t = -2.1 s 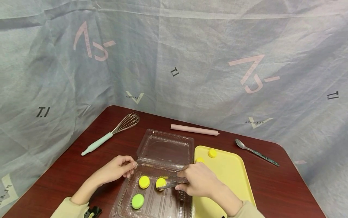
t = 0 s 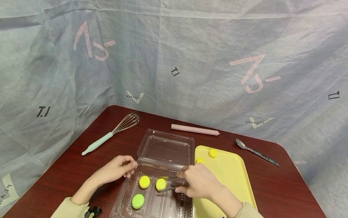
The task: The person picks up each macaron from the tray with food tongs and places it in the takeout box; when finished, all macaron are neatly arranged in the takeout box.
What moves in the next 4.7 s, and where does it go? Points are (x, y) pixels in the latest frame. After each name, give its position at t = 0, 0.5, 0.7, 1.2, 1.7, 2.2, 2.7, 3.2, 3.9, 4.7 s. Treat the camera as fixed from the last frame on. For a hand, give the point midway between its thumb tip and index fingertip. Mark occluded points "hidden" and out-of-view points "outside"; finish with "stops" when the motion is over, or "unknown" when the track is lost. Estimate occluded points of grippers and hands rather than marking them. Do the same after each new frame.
metal food tongs: (174, 183) (177, 180) (181, 177) (191, 174) (208, 173) (220, 179) (223, 185) (224, 188) stops
right hand: (180, 185) (182, 182) (184, 180) (196, 176) (211, 176) (223, 183) (226, 189) (228, 193) stops

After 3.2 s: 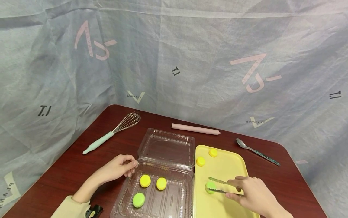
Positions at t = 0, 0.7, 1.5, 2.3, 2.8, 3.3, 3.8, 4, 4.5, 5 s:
metal food tongs: (224, 187) (224, 188) (224, 189) (226, 184) (224, 178) (219, 172) (208, 171) (202, 173) (189, 178) (182, 184)
green macaron: (211, 188) (211, 187) (210, 187) (212, 181) (210, 175) (204, 170) (191, 171) (186, 173) (175, 179) (167, 186)
right hand: (228, 192) (229, 193) (230, 193) (231, 190) (230, 182) (223, 176) (211, 175) (205, 177) (195, 181) (187, 187)

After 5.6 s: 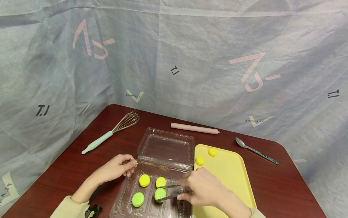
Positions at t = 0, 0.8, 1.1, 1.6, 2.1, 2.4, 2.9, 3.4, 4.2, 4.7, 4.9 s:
metal food tongs: (175, 191) (171, 197) (170, 197) (171, 197) (171, 197) (171, 197) (172, 195) (179, 186) (202, 162) (211, 152) (213, 152)
green macaron: (160, 194) (157, 201) stops
right hand: (183, 195) (178, 200) (178, 200) (178, 199) (177, 199) (176, 200) (178, 198) (183, 187) (204, 165) (215, 154) (216, 154)

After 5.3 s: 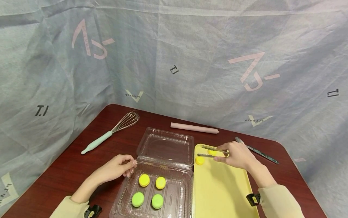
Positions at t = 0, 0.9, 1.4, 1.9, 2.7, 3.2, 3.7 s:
metal food tongs: (214, 153) (211, 159) (210, 159) (212, 158) (214, 154) (210, 156) (204, 160)
yellow macaron: (200, 160) (200, 160) (200, 159) (201, 158) (202, 154) (197, 156) (189, 162)
right hand: (217, 155) (215, 161) (218, 164) (219, 163) (218, 157) (214, 159) (209, 165)

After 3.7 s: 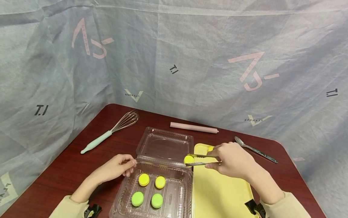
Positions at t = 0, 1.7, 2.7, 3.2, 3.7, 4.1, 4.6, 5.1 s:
metal food tongs: (203, 160) (187, 181) (185, 183) (185, 183) (185, 183) (186, 181) (193, 175) (203, 164)
yellow macaron: (189, 161) (175, 184) stops
right hand: (209, 165) (194, 184) (194, 187) (193, 187) (193, 188) (193, 184) (197, 178) (205, 167)

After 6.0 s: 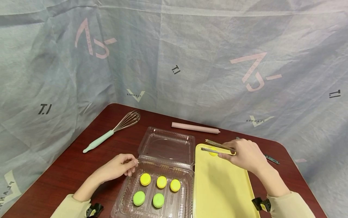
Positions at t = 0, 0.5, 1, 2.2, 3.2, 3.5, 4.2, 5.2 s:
metal food tongs: (219, 149) (224, 148) (226, 151) (224, 153) (224, 152) (224, 152) (221, 148) (203, 161)
yellow macaron: (213, 151) (213, 151) (213, 151) (213, 151) (213, 152) (212, 152) (210, 148) (187, 161)
right hand: (222, 151) (227, 150) (228, 153) (228, 157) (228, 157) (227, 157) (226, 154) (208, 165)

